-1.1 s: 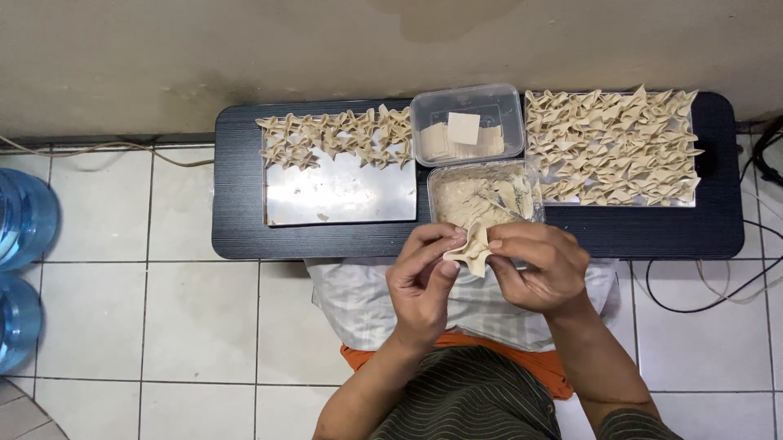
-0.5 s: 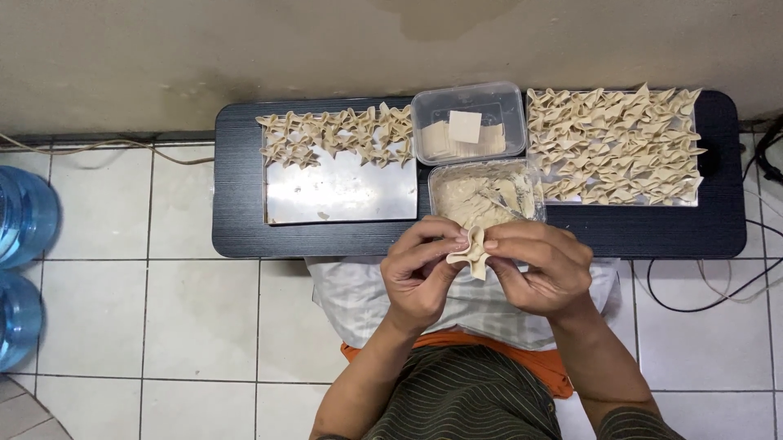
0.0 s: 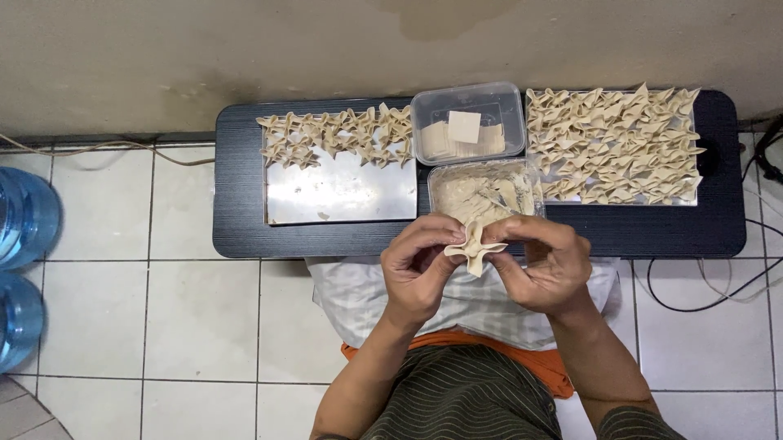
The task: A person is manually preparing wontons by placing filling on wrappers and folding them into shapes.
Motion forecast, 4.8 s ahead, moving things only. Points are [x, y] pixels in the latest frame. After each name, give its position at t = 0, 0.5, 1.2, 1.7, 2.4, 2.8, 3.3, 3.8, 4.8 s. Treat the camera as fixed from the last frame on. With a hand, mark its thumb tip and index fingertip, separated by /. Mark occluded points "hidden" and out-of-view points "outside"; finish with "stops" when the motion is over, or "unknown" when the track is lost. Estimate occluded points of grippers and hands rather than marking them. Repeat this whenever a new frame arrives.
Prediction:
folded star-shaped wonton: [473, 249] [475, 246] [468, 243] [456, 236] [451, 227] [453, 228] [438, 226] [436, 230] hidden
left hand: [467, 255]/[464, 242] [469, 252]/[467, 243] [463, 245]/[462, 238] [454, 238]/[453, 228] [441, 230]/[443, 221] [434, 226]/[438, 207] [435, 226]/[432, 219] [435, 230]/[431, 225] [343, 217]/[350, 212]
right hand: [481, 246]/[502, 223] [483, 241]/[512, 215] [475, 237]/[493, 216] [463, 230]/[471, 218] [485, 222]/[474, 190] [467, 211]/[463, 206] [459, 216]/[448, 215] [454, 221]/[443, 222] [384, 158]/[383, 151]

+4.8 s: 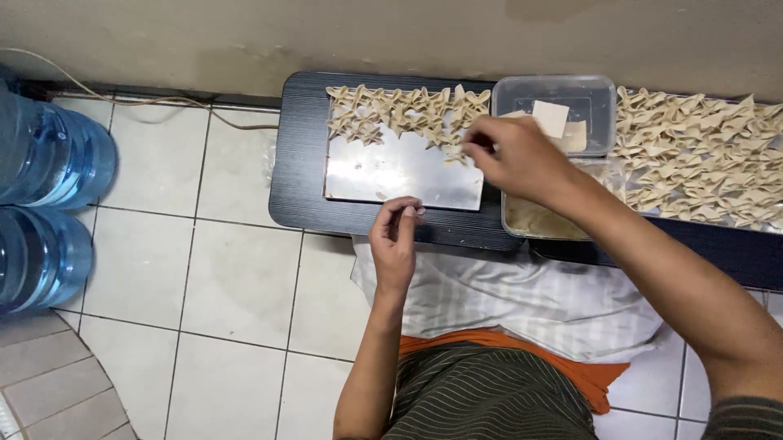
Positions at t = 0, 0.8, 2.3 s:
left hand: [410, 208]/[417, 203] [412, 184]/[415, 178] [474, 209]/[483, 206]
right hand: [467, 152]/[467, 144] [440, 137]/[442, 136] [551, 134]/[549, 122]

